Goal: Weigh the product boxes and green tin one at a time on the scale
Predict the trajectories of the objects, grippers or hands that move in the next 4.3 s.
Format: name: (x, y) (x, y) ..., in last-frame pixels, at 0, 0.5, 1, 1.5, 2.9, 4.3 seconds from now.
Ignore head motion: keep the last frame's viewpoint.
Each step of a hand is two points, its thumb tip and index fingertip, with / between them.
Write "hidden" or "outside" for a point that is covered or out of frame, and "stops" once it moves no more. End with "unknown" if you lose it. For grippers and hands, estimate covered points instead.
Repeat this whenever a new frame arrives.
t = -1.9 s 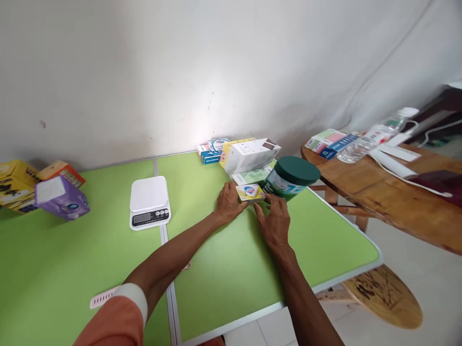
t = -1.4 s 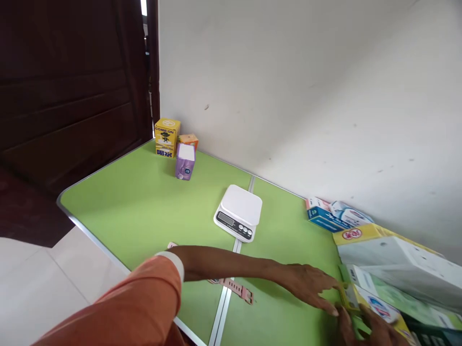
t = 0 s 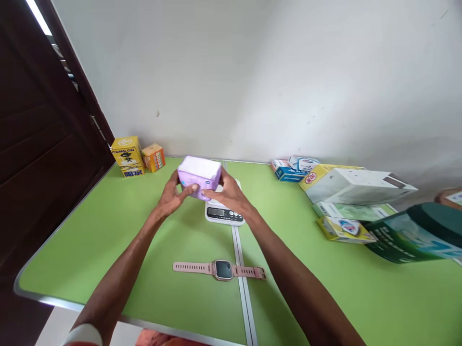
purple and white pack: (199, 177) (228, 180) stops
left hand: (198, 185)/(190, 173) (226, 187)/(215, 172) (189, 182)/(191, 178) (193, 185)/(194, 181) (198, 187)/(193, 181) (203, 192)/(199, 185)
right hand: (202, 192)/(205, 173) (232, 192)/(231, 173) unknown

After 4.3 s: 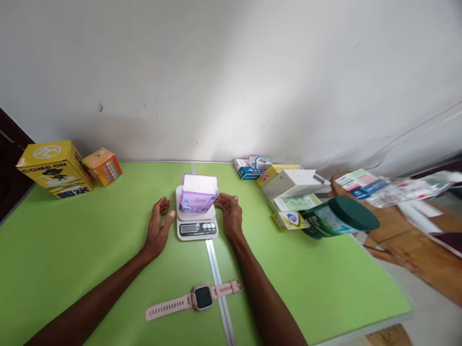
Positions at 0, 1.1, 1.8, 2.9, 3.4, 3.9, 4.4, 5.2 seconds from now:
purple and white pack: (199, 193) (196, 189) (260, 180) (265, 179) stops
orange pack: (103, 166) (103, 166) (103, 166) (103, 166) (103, 166) (104, 166) (120, 197) (204, 194)
left hand: (172, 210)/(166, 198) (194, 206)/(185, 183) (251, 192)/(252, 178) (243, 210)/(233, 207) (128, 212)/(124, 205) (117, 190)/(101, 177) (124, 211)/(114, 205) (207, 207)/(192, 189)
right hand: (235, 193)/(219, 194) (196, 202)/(205, 181) (262, 190)/(266, 183) (259, 199)/(256, 198) (128, 216)/(126, 203) (90, 176)/(111, 154) (110, 211)/(129, 194) (200, 203)/(208, 199)

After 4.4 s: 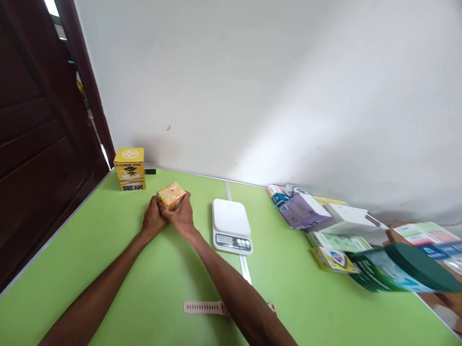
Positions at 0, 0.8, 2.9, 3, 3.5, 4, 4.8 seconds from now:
orange pack: (172, 197) (250, 209) (243, 208) (243, 208) (243, 208) (243, 208) (247, 204)
left hand: (169, 211)/(163, 203) (252, 222)/(236, 204) (217, 208)/(208, 196) (218, 208)/(208, 196) (220, 210)/(209, 195) (221, 211)/(208, 196) (250, 221)/(235, 196)
right hand: (162, 207)/(178, 196) (245, 217)/(251, 216) unknown

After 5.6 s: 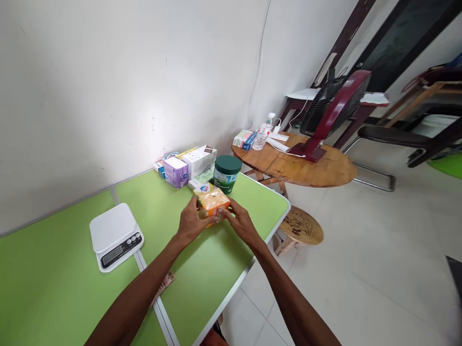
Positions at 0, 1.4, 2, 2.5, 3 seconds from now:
orange pack: (214, 204) hidden hidden hidden (229, 195)
large yellow COME ON box: outside outside outside outside (21, 295)
left hand: (217, 216)/(204, 204) (156, 242)/(145, 219) outside outside (27, 339)/(10, 288)
right hand: (218, 207)/(215, 198) (161, 243)/(165, 214) outside outside (36, 324)/(42, 267)

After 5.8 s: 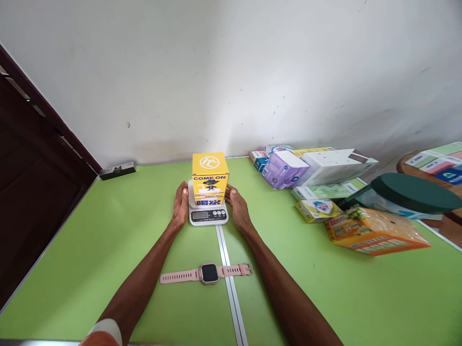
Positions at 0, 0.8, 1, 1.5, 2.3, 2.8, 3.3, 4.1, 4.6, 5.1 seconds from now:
large yellow COME ON box: (209, 179) (209, 179) (209, 179) (216, 177) (356, 232) (364, 227) hidden hidden hidden (352, 226)
long black and white box: (118, 171) (118, 171) (118, 171) (118, 171) (118, 171) (118, 171) (118, 171) (130, 175) (131, 204) (173, 215)

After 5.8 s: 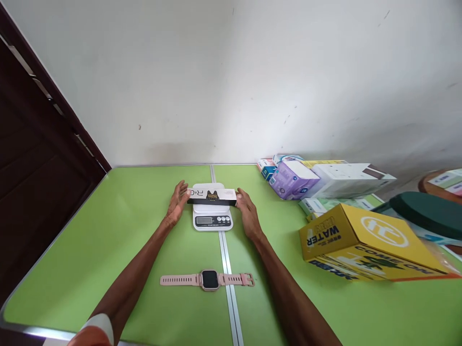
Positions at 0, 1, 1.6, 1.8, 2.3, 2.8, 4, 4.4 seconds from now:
long black and white box: (212, 196) (211, 196) (211, 196) (211, 196) (211, 196) (211, 195) (246, 175) (313, 160)
left hand: (190, 191)/(185, 181) (183, 192)/(186, 186) (183, 192)/(187, 186) (183, 192)/(186, 186) (184, 193)/(184, 183) (193, 196)/(185, 182) (240, 184)/(227, 171) (299, 166)/(286, 156)
right hand: (235, 194)/(234, 186) (243, 194)/(233, 191) (243, 194)/(232, 192) (243, 194)/(232, 192) (242, 194)/(232, 190) (240, 195)/(233, 190) (286, 171)/(275, 161) unknown

